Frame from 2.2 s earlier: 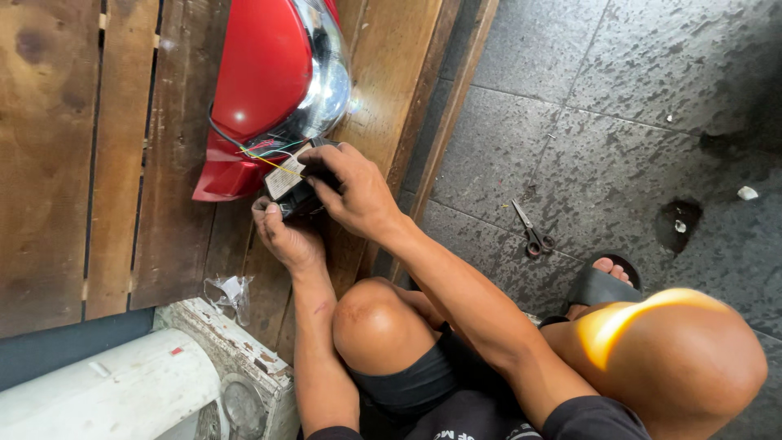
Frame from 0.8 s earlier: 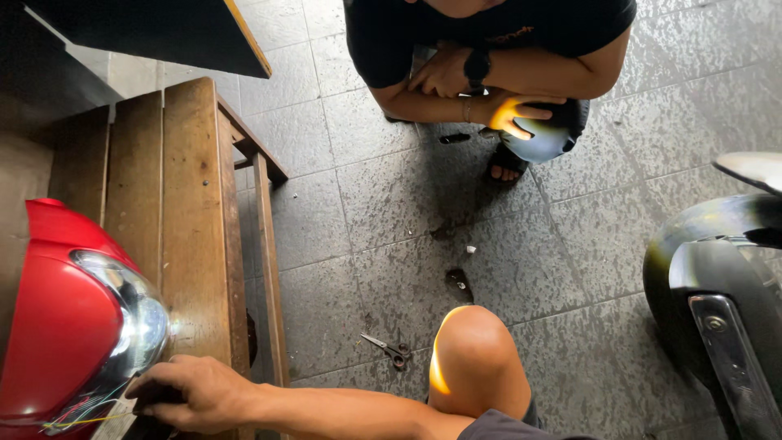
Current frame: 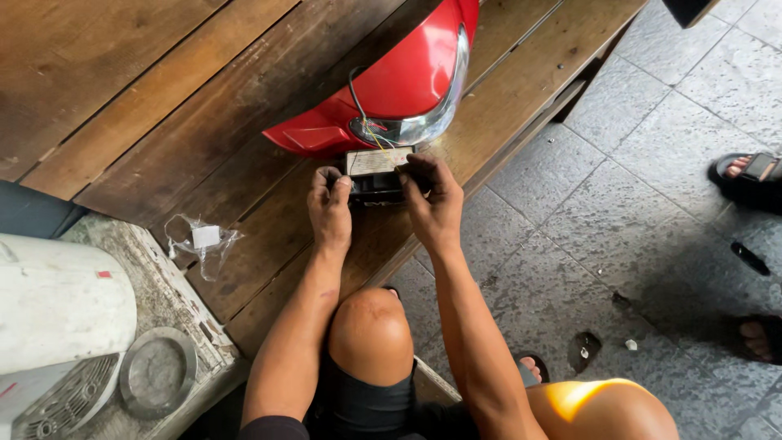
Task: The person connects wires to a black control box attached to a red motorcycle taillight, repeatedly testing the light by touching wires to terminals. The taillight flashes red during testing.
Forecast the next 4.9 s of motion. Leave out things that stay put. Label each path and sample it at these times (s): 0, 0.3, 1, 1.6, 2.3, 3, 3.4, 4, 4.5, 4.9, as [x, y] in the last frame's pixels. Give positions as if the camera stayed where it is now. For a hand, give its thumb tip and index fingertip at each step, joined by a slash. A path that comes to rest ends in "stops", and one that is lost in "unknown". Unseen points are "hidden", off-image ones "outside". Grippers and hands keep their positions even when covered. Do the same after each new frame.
bundle of thin coloured lamp wires: [376, 137] [376, 135] [375, 134] [358, 131] [350, 128] [362, 134] [363, 135] [372, 138] [371, 142] [373, 145]
left hand: [347, 172]/[344, 173] [349, 170]/[345, 171] [349, 169]/[344, 169] [341, 169]/[337, 170] [334, 172]/[331, 172] [338, 173]/[334, 175] [338, 176]/[335, 176] [340, 178]/[335, 179] [340, 184]/[337, 184] [339, 185]/[336, 187]
right hand: [401, 172]/[408, 150] [402, 171]/[409, 150] [402, 172]/[410, 153] [389, 166]/[390, 148] [367, 143]/[377, 136] [412, 140]/[408, 144] [405, 157]/[404, 152] [412, 178]/[413, 170] [414, 187]/[413, 179] [417, 191]/[415, 180]

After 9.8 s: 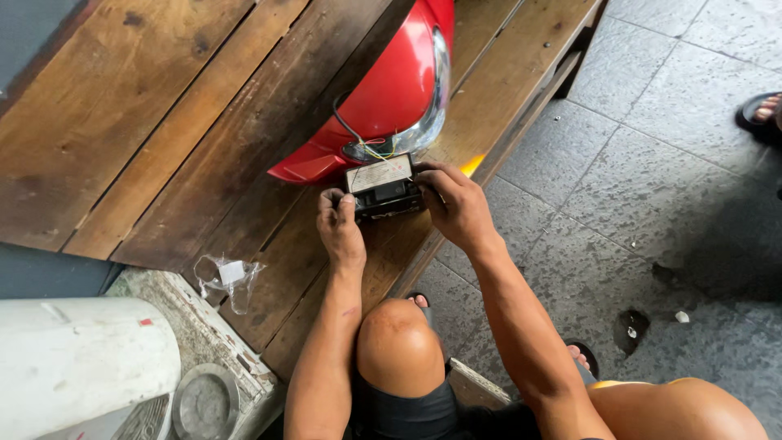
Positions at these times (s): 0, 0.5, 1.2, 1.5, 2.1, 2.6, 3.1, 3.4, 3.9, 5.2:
bundle of thin coloured lamp wires: [370, 149] [369, 148] [369, 149] [369, 151] [371, 150] [368, 151] [368, 152] [362, 150] [355, 147] [340, 142]
right hand: [424, 189]/[420, 177] [421, 183]/[416, 173] [422, 188]/[417, 178] [421, 188]/[418, 178] [421, 186]/[419, 176] [420, 188]/[417, 179] [419, 189]/[416, 179] [420, 181]/[418, 169] [398, 143]/[399, 134] [338, 156]/[352, 144]

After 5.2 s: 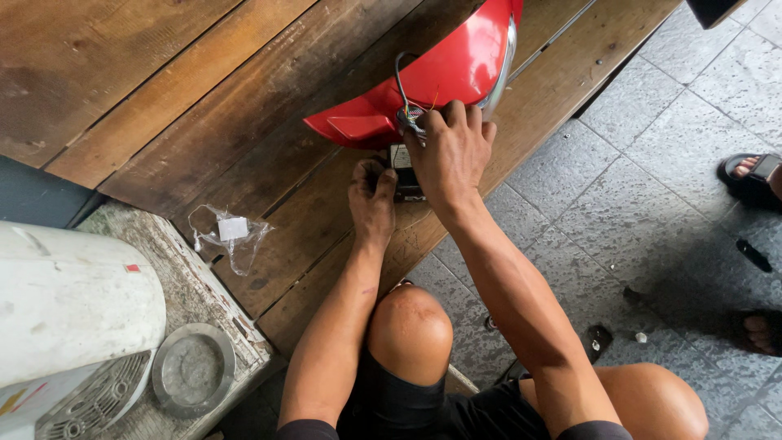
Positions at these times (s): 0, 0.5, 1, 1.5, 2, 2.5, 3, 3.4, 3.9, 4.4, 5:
bundle of thin coloured lamp wires: [409, 119] [404, 114] [420, 123] [424, 128] [428, 129] [432, 130] [436, 131] [435, 132] [439, 136] [436, 132] [433, 129]
left hand: [390, 169]/[387, 167] [392, 169]/[387, 169] [390, 171]/[385, 172] [391, 176]/[387, 181] [390, 177]/[386, 179] [391, 179]/[388, 181] [398, 180]/[393, 181] [393, 182]/[389, 184] [397, 182]/[394, 185] [398, 176]/[393, 177] [397, 175]/[393, 177]
right hand: [407, 133]/[424, 124] [410, 128]/[423, 120] [441, 139]/[443, 127] [456, 167]/[448, 157] [458, 169]/[454, 162] [464, 176]/[467, 161] [469, 176]/[474, 165] [467, 182]/[478, 170] [476, 185]/[487, 171] [468, 176]/[477, 162] [461, 173]/[470, 160]

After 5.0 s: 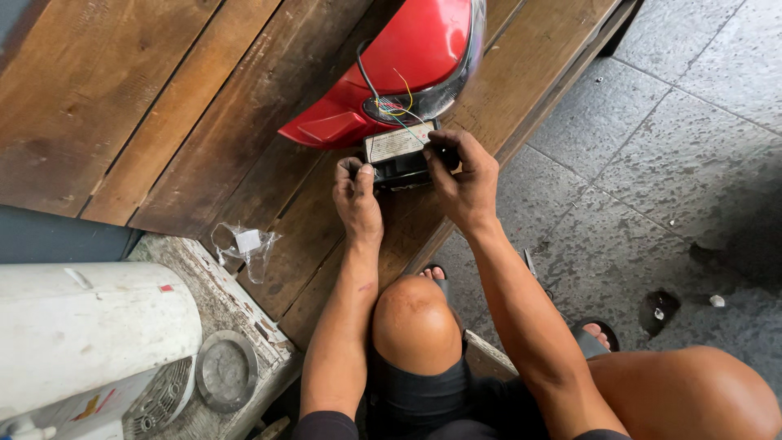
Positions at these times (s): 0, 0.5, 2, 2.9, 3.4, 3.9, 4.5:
right hand: [427, 151]/[434, 135] [427, 150]/[434, 133] [426, 152]/[432, 132] [429, 143]/[439, 146] [431, 153]/[438, 146] [435, 159]/[446, 153] [438, 160]/[445, 150]

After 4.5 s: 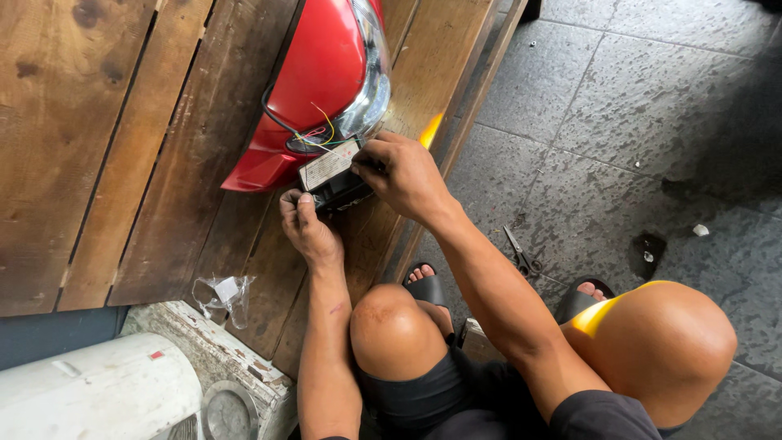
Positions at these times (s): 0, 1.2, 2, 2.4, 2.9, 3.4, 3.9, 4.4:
left hand: [304, 196]/[306, 197] [311, 186]/[313, 189] [309, 194]/[285, 171] [311, 191]/[291, 167] [310, 191]/[294, 171] stops

